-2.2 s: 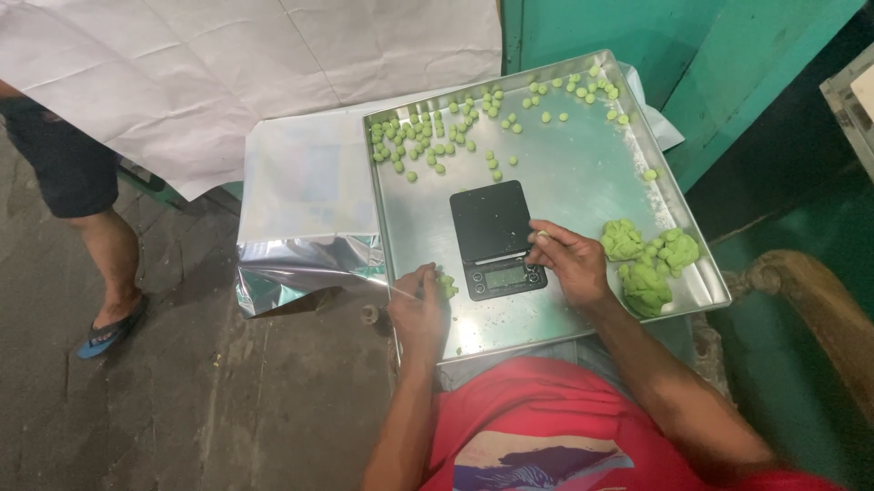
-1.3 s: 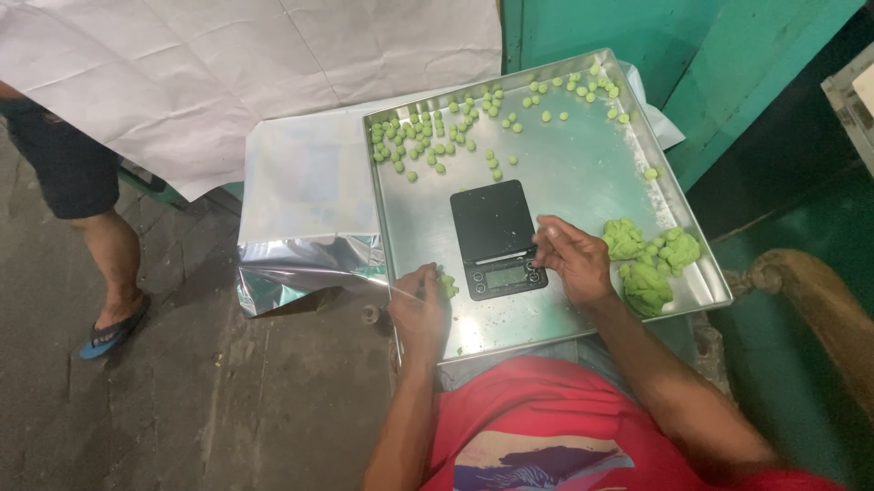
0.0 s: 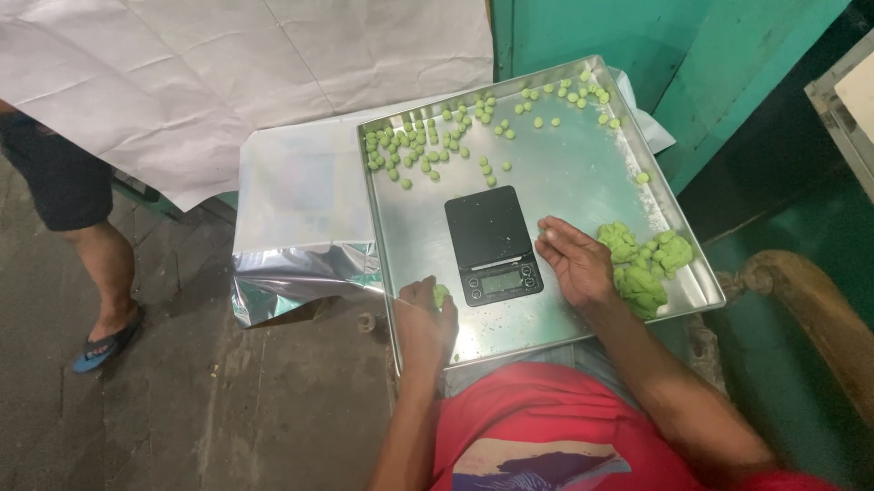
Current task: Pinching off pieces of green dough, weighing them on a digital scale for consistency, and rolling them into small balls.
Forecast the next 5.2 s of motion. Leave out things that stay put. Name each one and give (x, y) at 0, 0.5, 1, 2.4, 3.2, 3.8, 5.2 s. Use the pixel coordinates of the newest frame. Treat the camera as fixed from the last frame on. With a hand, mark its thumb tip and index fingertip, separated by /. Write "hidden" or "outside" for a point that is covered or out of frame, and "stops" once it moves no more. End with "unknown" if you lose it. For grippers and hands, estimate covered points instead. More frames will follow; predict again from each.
small green dough lump: (440, 293) (427, 287) (434, 280) (480, 305) (459, 302) (432, 312) (432, 312)
pinch of green dough: hidden hidden hidden hidden (493, 288) (485, 294) (492, 244)
left hand: (448, 298)/(433, 281) (436, 283)/(425, 276) (435, 282)/(430, 273) (489, 313)/(482, 297) (473, 309)/(467, 292) (486, 305)/(481, 288) (470, 290)/(462, 282)
right hand: (550, 233)/(550, 218) (556, 227)/(548, 234) (553, 229)/(550, 230) (499, 311)/(493, 303) (506, 287)/(499, 283) (495, 303)/(487, 288) (494, 248)/(482, 239)

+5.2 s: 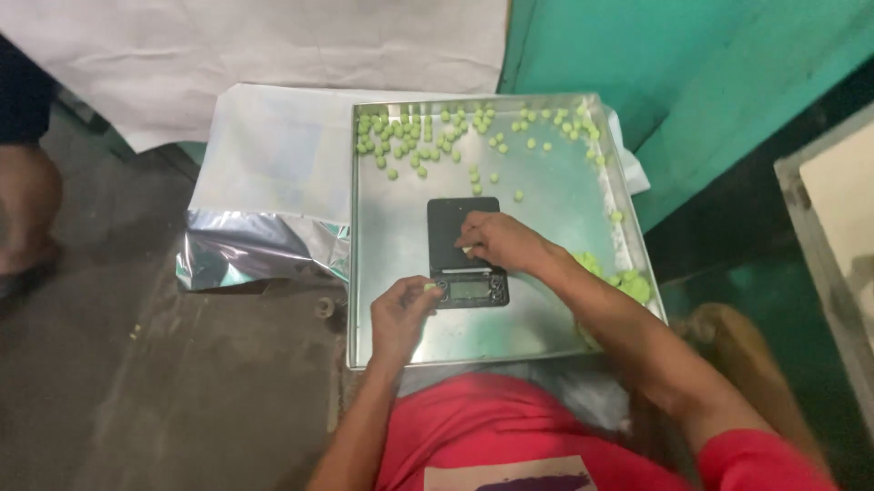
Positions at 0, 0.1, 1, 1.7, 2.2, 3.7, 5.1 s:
pinch of green dough: (468, 250) (471, 250) (600, 170) (615, 166) (624, 164) hidden hidden
pinch of green dough: (429, 286) (419, 284) hidden hidden (393, 277) hidden (392, 274)
left hand: (440, 291)/(433, 281) (432, 288)/(427, 280) (391, 276)/(402, 270) (397, 271)/(405, 264) (404, 275)/(398, 272) (392, 273)/(383, 262) (401, 272)/(394, 261)
right hand: (469, 254)/(459, 243) (474, 258)/(461, 246) (597, 183)/(594, 166) (633, 157)/(627, 160) (619, 164)/(623, 163) (606, 173)/(602, 161) (600, 172)/(598, 175)

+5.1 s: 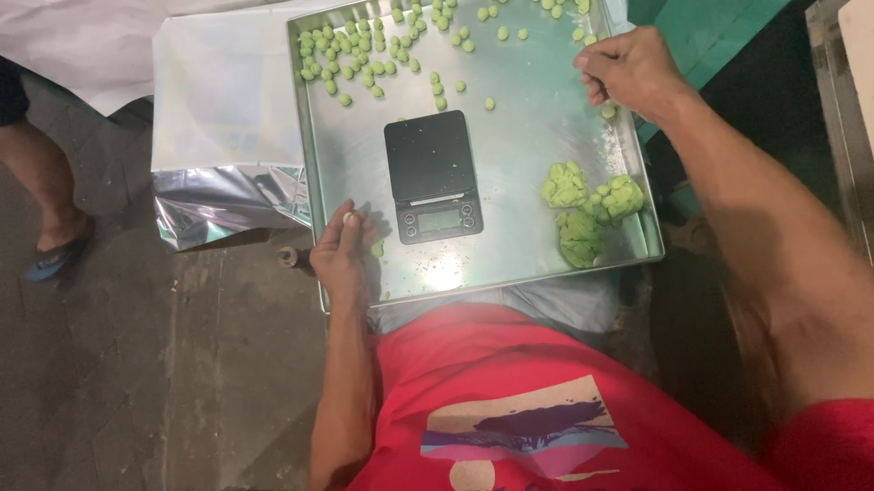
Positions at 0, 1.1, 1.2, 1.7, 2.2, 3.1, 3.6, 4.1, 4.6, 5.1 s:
pinch of green dough: hidden hidden hidden (576, 78) (570, 95) hidden hidden hidden hidden hidden
pinch of green dough: (348, 218) hidden hidden hidden hidden hidden hidden hidden hidden (420, 190)
left hand: (355, 216)/(351, 204) (360, 218)/(360, 211) (360, 219)/(359, 205) (358, 218)/(357, 204) (355, 217)/(368, 217) (389, 219)/(389, 168) (304, 254)/(305, 166) (390, 232)/(416, 212) (365, 192)/(402, 157) (385, 167)/(409, 161)
right hand: (577, 61)/(577, 65) (568, 71)/(567, 70) (566, 81)/(565, 73) (562, 89)/(565, 74) (559, 107)/(560, 95) (404, 231)/(368, 219) (336, 226)/(346, 157) (347, 239)/(329, 136) (356, 222)/(344, 121) (673, 144)/(615, 83)

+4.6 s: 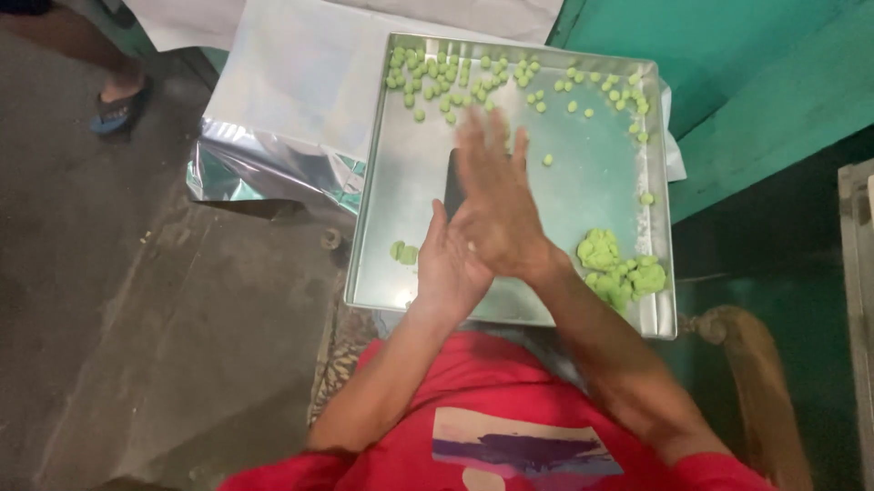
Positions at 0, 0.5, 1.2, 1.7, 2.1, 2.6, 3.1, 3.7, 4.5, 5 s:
small green dough lump: (404, 252) (404, 252) (404, 252) (407, 261) (422, 271) (450, 289) (449, 294) (427, 272) (423, 279) (416, 267)
pinch of green dough: hidden hidden hidden hidden hidden hidden hidden hidden (498, 234) (487, 193)
left hand: (434, 202)/(478, 181) (459, 186)/(470, 188) (419, 264)/(408, 233) (414, 273)/(400, 242) (428, 282)/(421, 260) (452, 300)/(452, 275) (449, 299)/(451, 288) (431, 281)/(435, 262) (437, 282)/(431, 273) (416, 267)/(421, 249)
right hand: (438, 224)/(456, 133) (722, 239)/(676, 177) (537, 256)/(530, 252) (516, 263)/(513, 256) (456, 290)/(454, 266) (452, 300)/(457, 282) (458, 295)/(464, 288) (479, 248)/(480, 233) (496, 238)/(494, 233) (509, 212)/(509, 190)

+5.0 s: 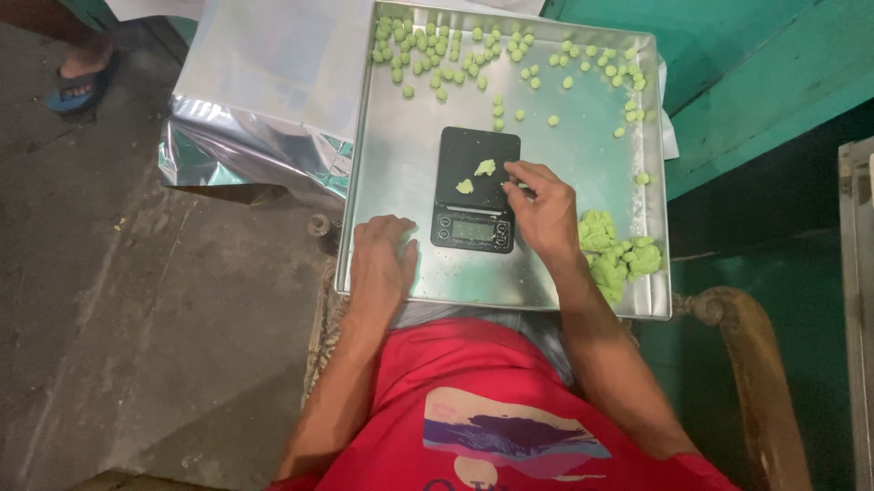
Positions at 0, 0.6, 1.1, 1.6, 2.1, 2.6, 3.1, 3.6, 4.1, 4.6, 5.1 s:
pinch of green dough: (464, 185) (455, 197) (447, 206) hidden hidden hidden hidden (469, 236) (486, 239) (461, 253) hidden
pinch of green dough: (485, 168) (482, 175) (487, 199) (482, 219) (511, 219) (507, 223) (501, 227) (504, 231) (518, 240) (489, 254) (501, 227)
left hand: (411, 246)/(416, 227) (465, 196)/(458, 190) (455, 211)/(454, 196) (441, 210)/(440, 193) (425, 209)/(434, 202) (415, 212)/(426, 203) (501, 247)/(493, 213) (508, 243)/(503, 227) (516, 253)/(516, 247) (486, 257)/(495, 256) (503, 236)/(506, 216)
right hand: (507, 188)/(507, 164) (480, 175)/(481, 167) (488, 203)/(487, 185) (487, 222)/(487, 205) (499, 223)/(501, 207) (502, 224)/(497, 203) (509, 217)/(495, 199) (514, 233)/(511, 232) (527, 248)/(521, 238) (611, 223)/(606, 226) (593, 213)/(591, 206)

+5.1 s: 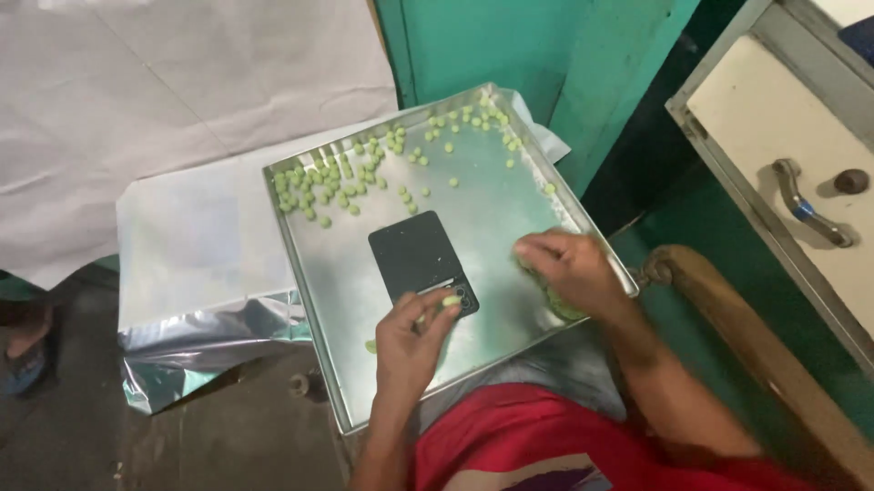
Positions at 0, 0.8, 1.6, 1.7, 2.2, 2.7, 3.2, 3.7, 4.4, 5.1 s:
pinch of green dough: (451, 300) (463, 281) (440, 317) (436, 322) (428, 317) (451, 313) hidden hidden hidden hidden
left hand: (457, 306)/(450, 288) (398, 306)/(391, 287) (406, 289)/(423, 281) (404, 283)/(422, 279) (400, 278)/(416, 266) (423, 286)/(432, 252) (406, 327)/(425, 277) (407, 331)/(424, 321) (418, 249)/(416, 224) (402, 363)/(395, 263)
right hand: (518, 245)/(516, 238) (464, 305)/(465, 279) (439, 353)/(429, 349) (468, 379)/(460, 386) (536, 332)/(532, 343) (487, 241)/(456, 198) (407, 298)/(416, 234) (453, 337)/(417, 271) (452, 388)/(422, 278) (402, 348)/(432, 259)

